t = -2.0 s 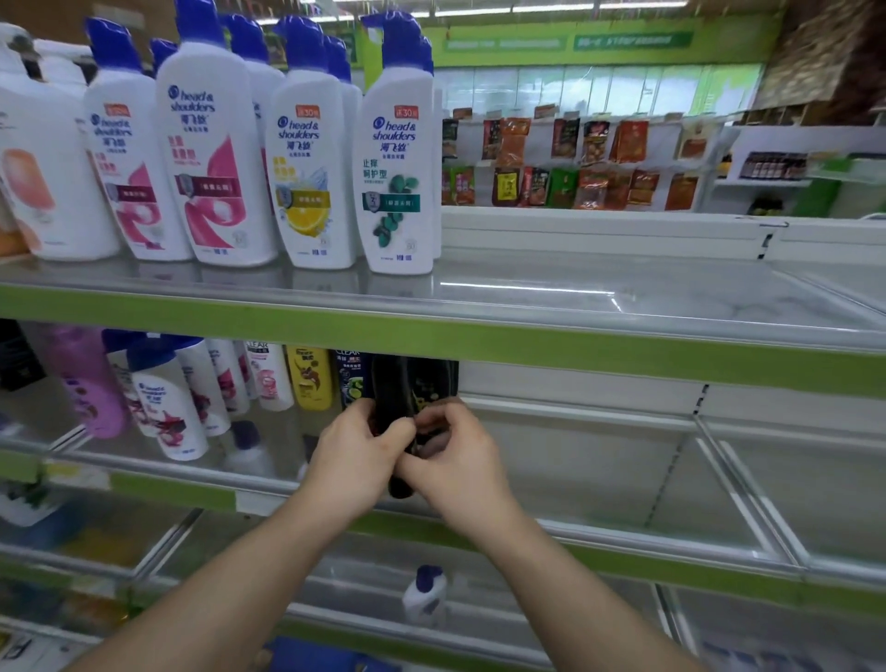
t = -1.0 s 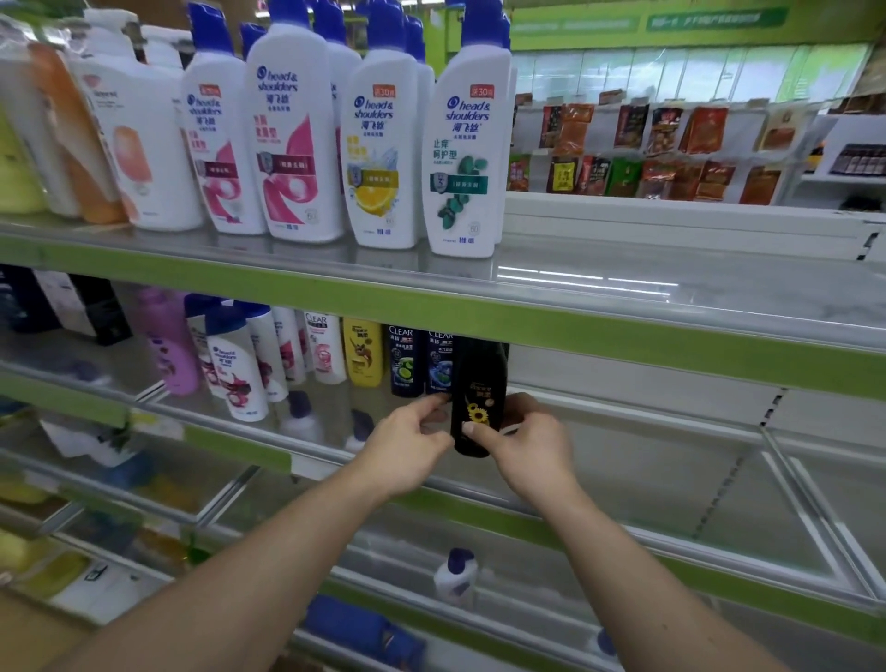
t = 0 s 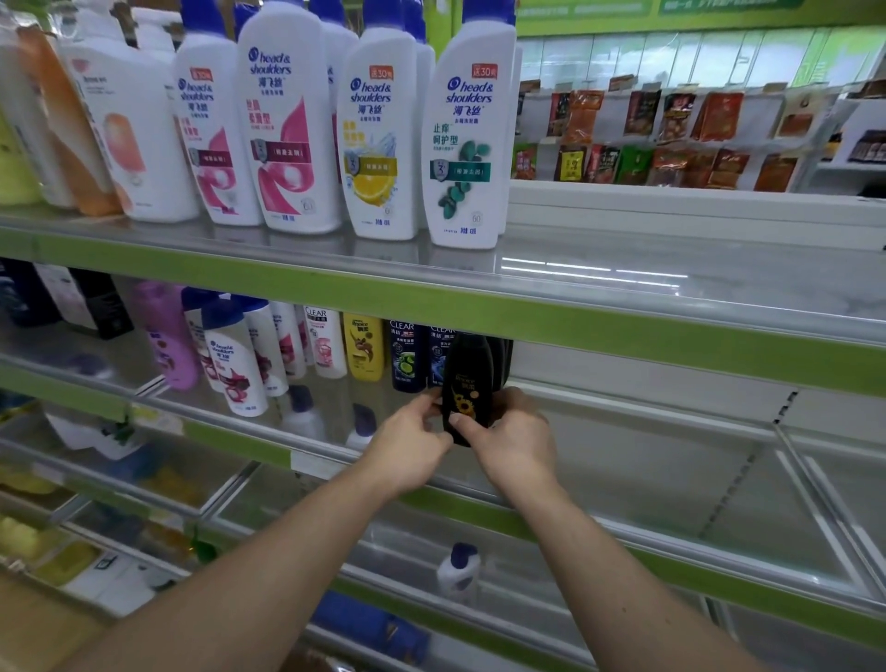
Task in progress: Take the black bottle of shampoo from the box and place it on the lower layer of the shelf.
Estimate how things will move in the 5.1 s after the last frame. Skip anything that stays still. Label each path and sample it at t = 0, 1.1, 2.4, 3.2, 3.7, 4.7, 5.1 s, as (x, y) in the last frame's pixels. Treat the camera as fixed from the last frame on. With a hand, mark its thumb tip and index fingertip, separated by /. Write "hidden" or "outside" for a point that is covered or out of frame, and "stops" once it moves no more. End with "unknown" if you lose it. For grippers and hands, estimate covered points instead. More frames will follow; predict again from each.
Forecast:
left hand: (446, 432)/(447, 381) (418, 485)/(421, 440) outside outside outside outside outside
right hand: (456, 411)/(484, 400) (441, 488)/(473, 444) outside outside outside outside outside

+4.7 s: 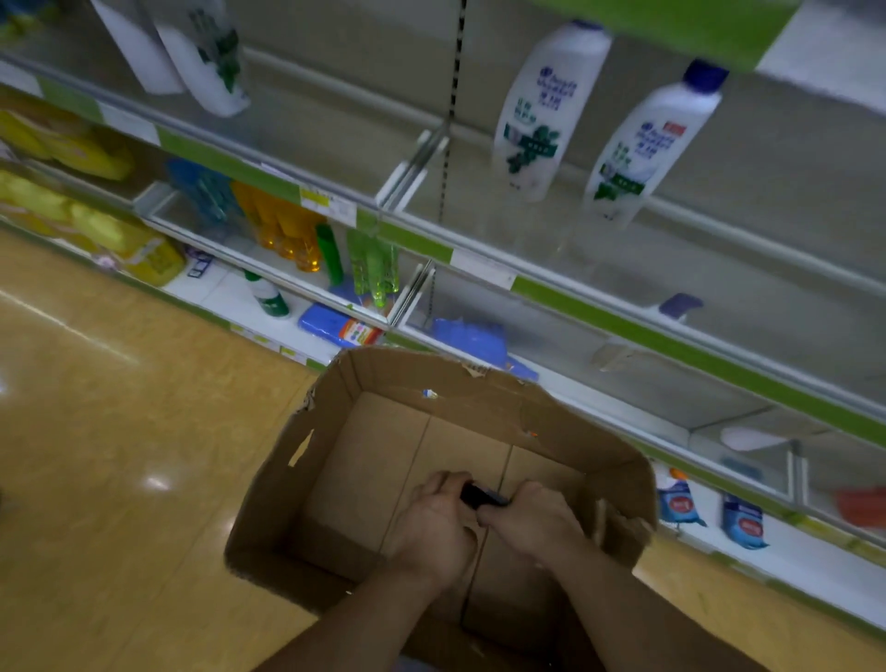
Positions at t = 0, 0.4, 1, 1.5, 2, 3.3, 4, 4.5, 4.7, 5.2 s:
black shampoo bottle with gold logo: (487, 500) (555, 489) hidden hidden hidden outside outside outside outside outside
left hand: (460, 526)/(472, 469) (520, 486)/(515, 442) outside/(845, 316) outside unknown
right hand: (477, 509)/(503, 515) (517, 469)/(562, 474) outside unknown

